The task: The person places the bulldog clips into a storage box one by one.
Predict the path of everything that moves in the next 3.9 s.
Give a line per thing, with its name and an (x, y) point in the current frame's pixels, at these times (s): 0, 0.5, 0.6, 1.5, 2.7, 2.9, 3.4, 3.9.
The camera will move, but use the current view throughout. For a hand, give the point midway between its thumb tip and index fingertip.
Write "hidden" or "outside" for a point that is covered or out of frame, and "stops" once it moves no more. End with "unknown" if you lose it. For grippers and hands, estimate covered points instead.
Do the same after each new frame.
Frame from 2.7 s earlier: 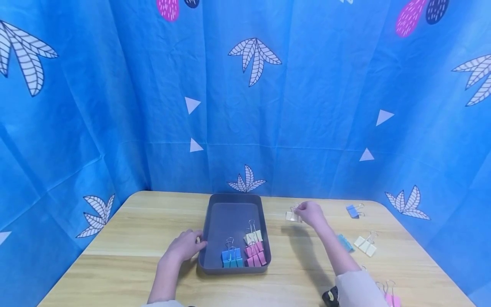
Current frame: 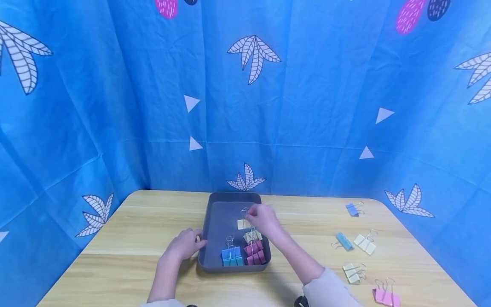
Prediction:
cream bulldog clip: (244, 223) (235, 231) (234, 232) (234, 243) stops
right hand: (243, 219) (234, 226) (233, 228) (231, 238) (236, 231) (242, 228) (266, 223) (293, 228)

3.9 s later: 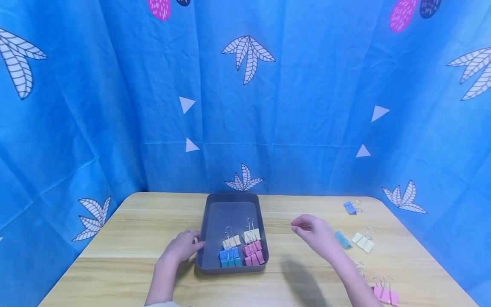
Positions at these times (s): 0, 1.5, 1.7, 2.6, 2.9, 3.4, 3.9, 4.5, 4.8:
pale yellow bulldog clip: hidden hidden (343, 271) (342, 268) (340, 264) (337, 254) (333, 246) (325, 241) (320, 239)

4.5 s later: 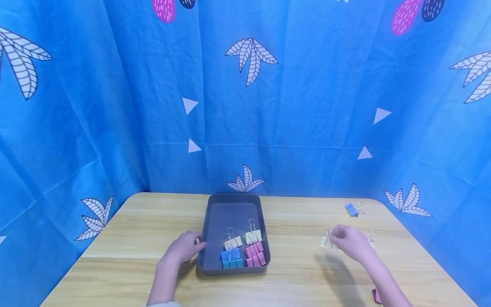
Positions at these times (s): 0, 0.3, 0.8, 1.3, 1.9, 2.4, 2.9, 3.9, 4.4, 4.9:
pale yellow bulldog clip: (327, 242) (322, 240) (312, 237) (303, 233) (290, 228) (283, 224) (274, 220) (261, 211) (255, 214) (254, 222)
right hand: (329, 239) (323, 236) (313, 233) (304, 230) (291, 225) (284, 221) (275, 219) (260, 209) (254, 212) (252, 217)

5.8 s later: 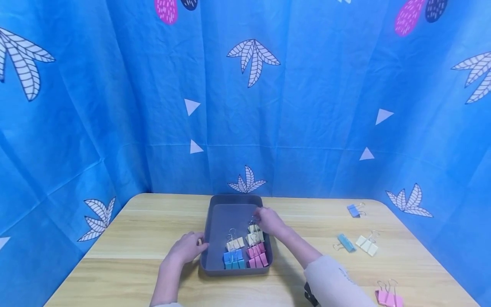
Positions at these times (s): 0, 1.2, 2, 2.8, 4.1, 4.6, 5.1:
teal bulldog clip: (346, 243) (346, 243) (346, 243) hidden (339, 246) (337, 244) (336, 242)
right hand: (253, 220) (288, 212) (329, 218) unknown

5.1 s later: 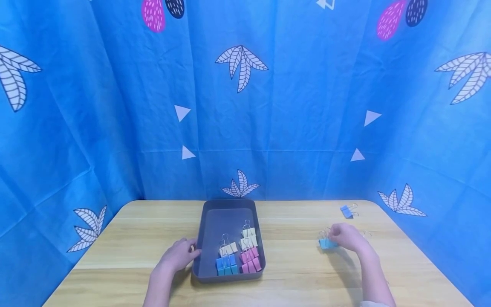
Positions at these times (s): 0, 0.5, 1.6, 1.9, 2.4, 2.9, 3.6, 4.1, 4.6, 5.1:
teal bulldog clip: (328, 244) (328, 243) (311, 235) (303, 232) (292, 228) (282, 223) (271, 219) (259, 220) (247, 222) (235, 222)
right hand: (328, 240) (327, 238) (310, 231) (302, 227) (292, 224) (282, 219) (269, 215) (258, 215) (246, 217) (234, 217)

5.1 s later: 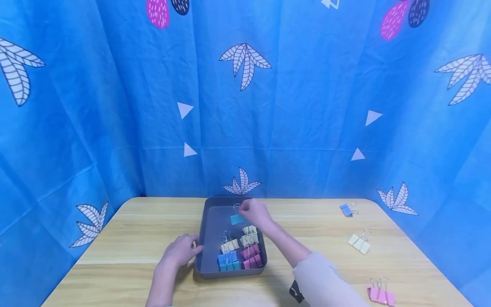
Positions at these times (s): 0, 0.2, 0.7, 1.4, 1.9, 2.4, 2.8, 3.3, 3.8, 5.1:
teal bulldog clip: (238, 219) (235, 218) (232, 222) (232, 234) stops
right hand: (236, 214) (234, 213) (230, 216) (233, 228) (235, 228) (233, 225) (239, 219) (252, 218) (275, 219) (337, 245)

